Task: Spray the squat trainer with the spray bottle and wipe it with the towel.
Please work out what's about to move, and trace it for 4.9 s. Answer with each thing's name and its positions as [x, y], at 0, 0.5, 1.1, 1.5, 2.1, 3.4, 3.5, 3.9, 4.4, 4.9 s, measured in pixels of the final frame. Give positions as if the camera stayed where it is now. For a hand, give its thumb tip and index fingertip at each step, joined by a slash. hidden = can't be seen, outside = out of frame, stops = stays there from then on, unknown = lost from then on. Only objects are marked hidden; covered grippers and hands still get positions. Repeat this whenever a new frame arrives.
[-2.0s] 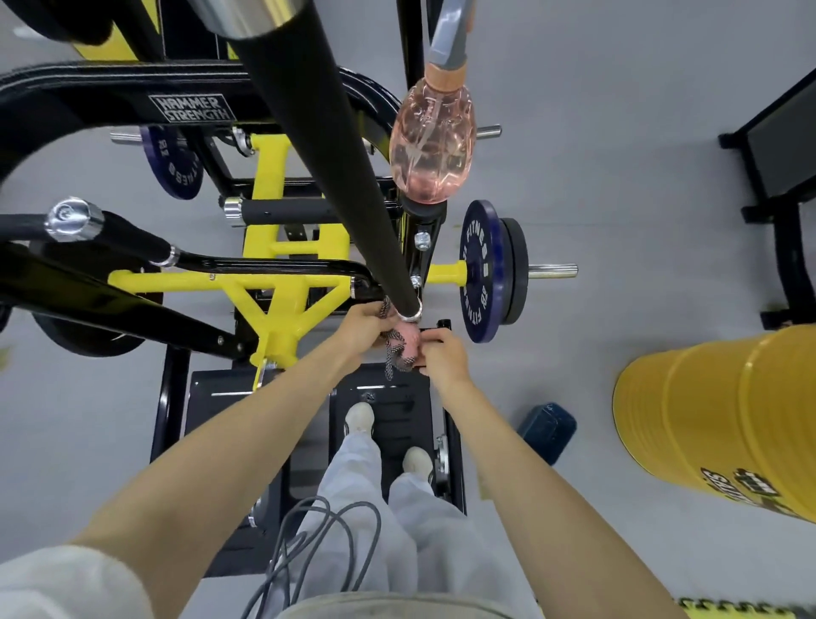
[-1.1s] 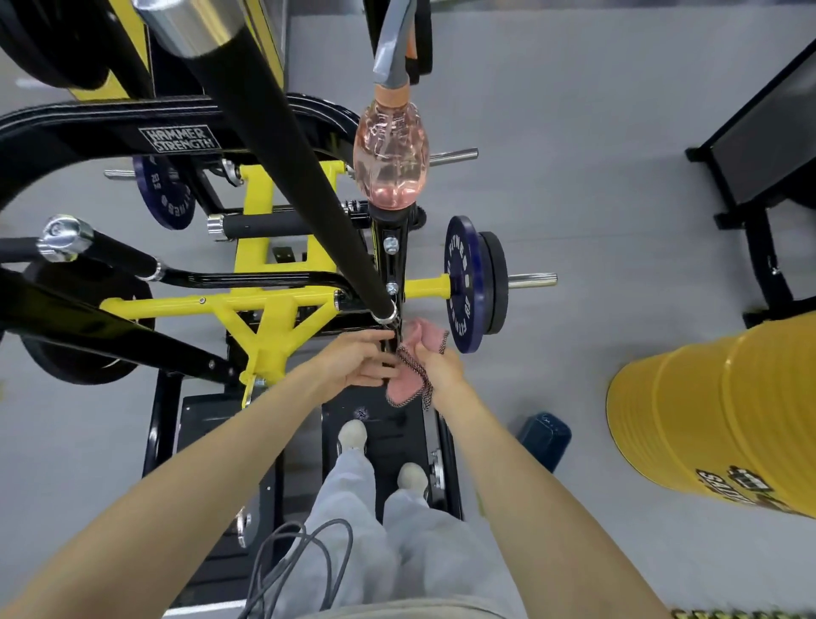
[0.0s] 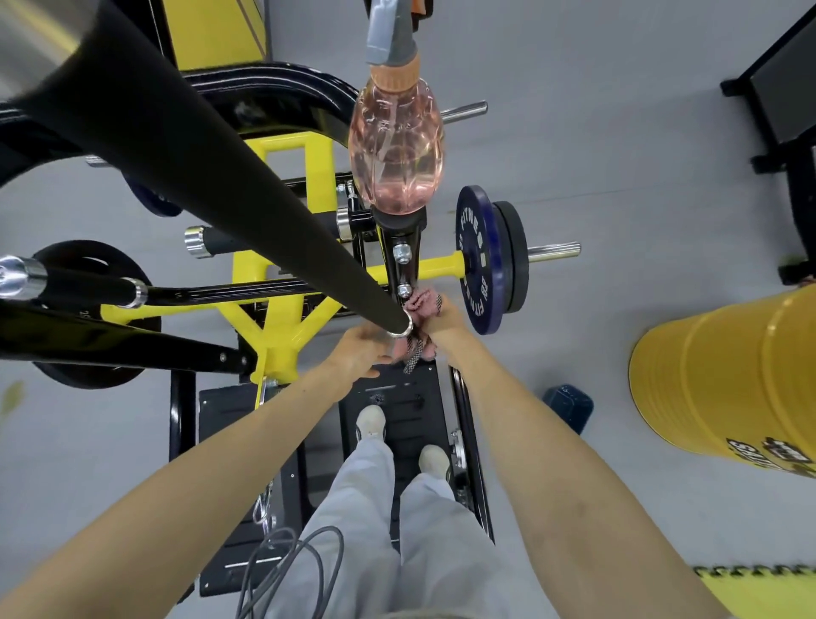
pink translucent spray bottle: [396, 131] [396, 131] [396, 131] [396, 131] [396, 131] [394, 152] [391, 155] [347, 153] [194, 336] [255, 362]
pink towel with dark edge: [417, 325] [409, 349] [387, 334] [423, 307] [404, 350] [440, 213] [434, 208] [451, 259] [387, 418] [339, 398]
left hand: [390, 345]/[390, 337] [381, 352]/[386, 348] [354, 330]/[354, 330] [369, 317]/[370, 323] [378, 332]/[385, 339] [463, 109]/[416, 71] [463, 103]/[414, 63] [332, 110]/[335, 119] [178, 297]/[151, 258] [279, 333]/[277, 287]
right hand: [428, 323]/[414, 309] [414, 348]/[412, 331] [408, 315]/[401, 309] [417, 317]/[400, 304] [419, 329]/[403, 328] [443, 174]/[442, 167] [431, 175]/[432, 174] [438, 223]/[440, 226] [377, 385]/[370, 384] [314, 380]/[323, 332]

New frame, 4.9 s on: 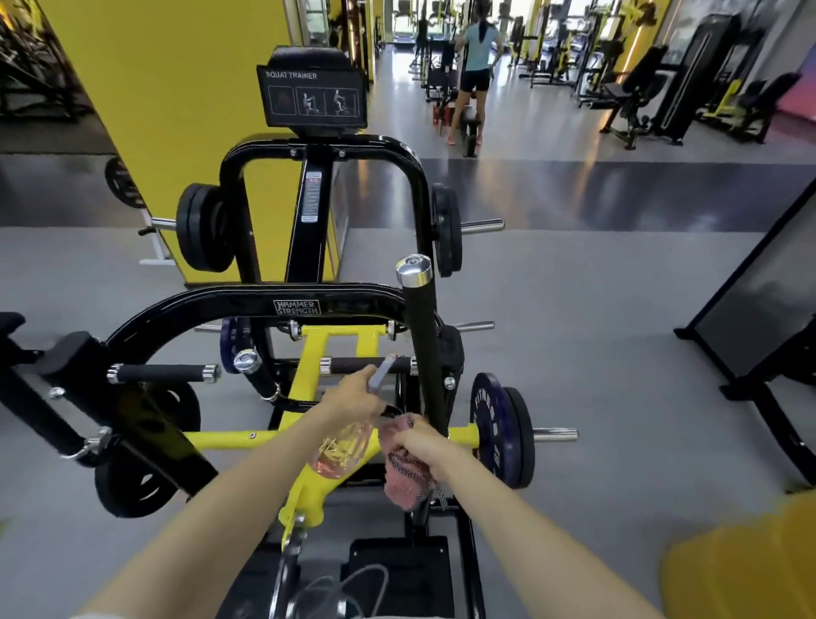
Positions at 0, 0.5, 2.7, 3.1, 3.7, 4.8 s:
pink translucent spray bottle: [347, 440] [372, 435] hidden hidden [472, 324] [442, 320]
pink towel with dark edge: [404, 465] [396, 465] [361, 399] [359, 406] [369, 403] [393, 335]
left hand: [381, 408]/[381, 385] [394, 400]/[398, 392] unknown
right hand: [394, 443]/[398, 421] [390, 445]/[388, 436] [367, 376]/[381, 364] [357, 391]/[369, 379] [374, 387]/[378, 375] [388, 374]/[392, 364]

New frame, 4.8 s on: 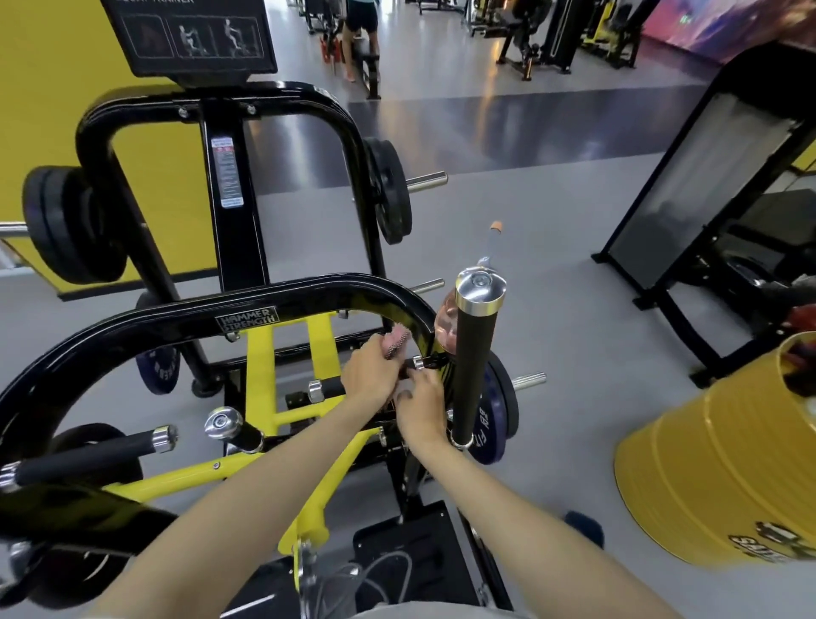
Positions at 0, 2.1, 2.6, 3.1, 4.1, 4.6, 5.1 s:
pink towel with dark edge: [394, 341] [418, 350] [378, 379] [322, 393] [388, 401] [397, 406] [396, 389]
left hand: [402, 344]/[392, 354] [417, 344]/[420, 348] [382, 356]/[380, 363] [323, 368]/[323, 374] [406, 378]/[411, 378] [394, 397]/[400, 397] [401, 391]/[407, 380]
right hand: [400, 389]/[399, 374] [400, 377]/[403, 364] [409, 395]/[415, 363] [403, 393]/[413, 362] [407, 382]/[399, 357] [409, 388]/[405, 364] [398, 389]/[404, 368]

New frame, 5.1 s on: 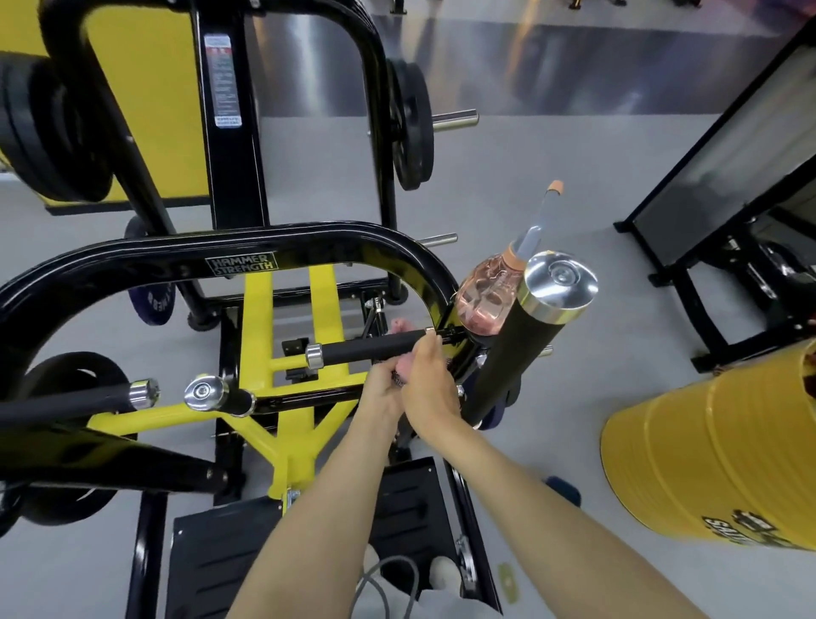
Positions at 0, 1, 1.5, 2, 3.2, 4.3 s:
pink towel with dark edge: [402, 361] [404, 365] [382, 365] [358, 365] [329, 374] [366, 328]
left hand: [407, 363]/[415, 352] [385, 368]/[392, 362] unknown
right hand: [406, 364]/[414, 340] [415, 372]/[428, 327] [414, 361]/[417, 320] [401, 367]/[396, 330] [388, 379]/[357, 327] [405, 388]/[411, 340]

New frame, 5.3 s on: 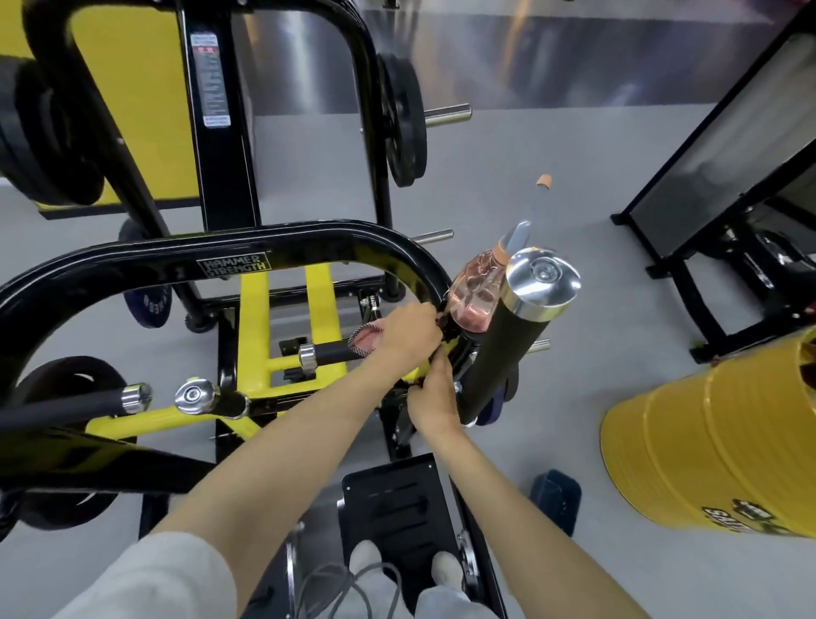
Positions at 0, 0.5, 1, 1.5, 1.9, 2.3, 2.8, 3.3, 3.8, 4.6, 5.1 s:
pink translucent spray bottle: [481, 286] [481, 286] [481, 286] [481, 286] [481, 286] [481, 286] [481, 286] [481, 286] [481, 286] [481, 286] [458, 298]
pink towel with dark edge: [369, 338] [386, 346] [417, 356] [451, 367] [406, 378] [415, 349] [443, 332] [377, 343] [382, 357] [392, 382] [410, 407]
left hand: [426, 325]/[424, 327] [404, 399]/[425, 375] unknown
right hand: [414, 394]/[434, 342] [420, 401]/[429, 339] [414, 376]/[419, 332] [403, 378]/[422, 339] [417, 378]/[422, 329] [417, 357]/[430, 322] [422, 382]/[423, 341] [401, 393]/[401, 359] [366, 402]/[366, 377] [379, 377]/[393, 358] [389, 372]/[402, 358]

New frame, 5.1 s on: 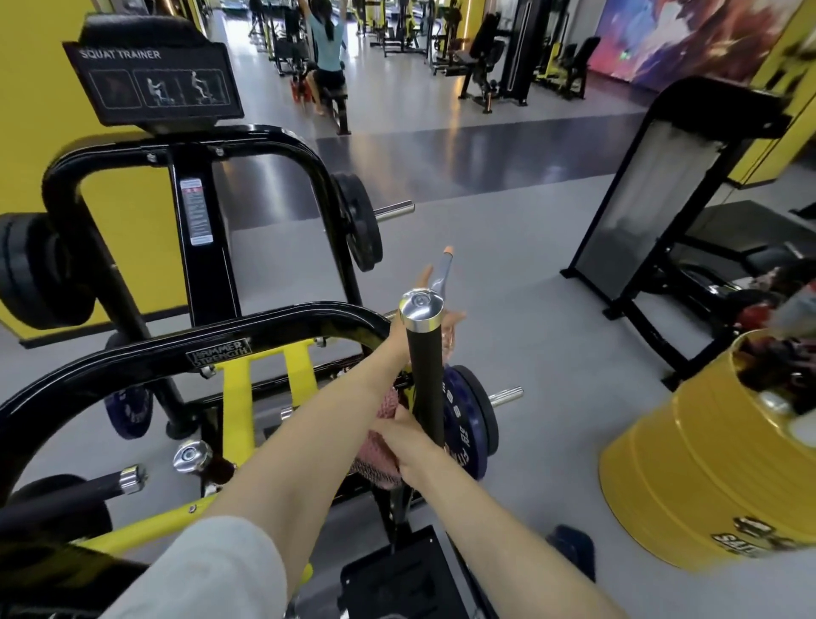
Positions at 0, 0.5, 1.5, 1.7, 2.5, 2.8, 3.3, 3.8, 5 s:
pink translucent spray bottle: [408, 346] [388, 359] [285, 571] [259, 576] [239, 615] [257, 603] [306, 574] [349, 553] hidden
pink towel with dark edge: [380, 447] [376, 449] [342, 611] [332, 610] [322, 578] [353, 555] [389, 526] [408, 520] [360, 466]
right hand: [357, 416]/[370, 406] [358, 427]/[388, 407] [326, 603]/[303, 600] [309, 605]/[295, 606] [313, 553]/[293, 546] [349, 526]/[328, 519] [392, 499]/[373, 486] [410, 500]/[396, 481] [369, 452]/[343, 441]

